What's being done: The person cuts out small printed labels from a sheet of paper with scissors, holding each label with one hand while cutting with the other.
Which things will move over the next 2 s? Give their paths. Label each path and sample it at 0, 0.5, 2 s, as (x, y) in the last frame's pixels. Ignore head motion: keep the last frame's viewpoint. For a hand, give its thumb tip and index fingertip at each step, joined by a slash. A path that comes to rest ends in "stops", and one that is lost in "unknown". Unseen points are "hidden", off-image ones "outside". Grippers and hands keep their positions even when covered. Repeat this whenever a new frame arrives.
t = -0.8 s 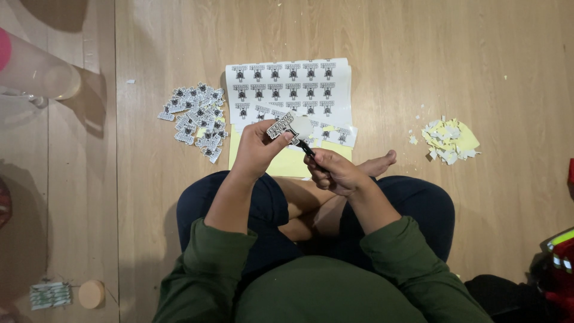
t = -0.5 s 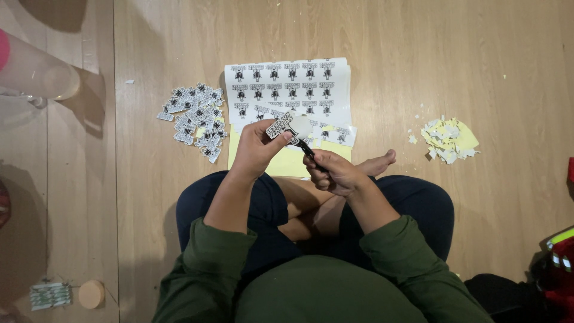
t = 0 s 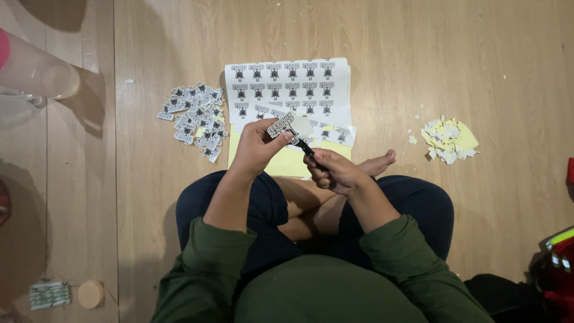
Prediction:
left hand: (290, 135)/(284, 141) (291, 136)/(285, 142) (303, 136)/(293, 151)

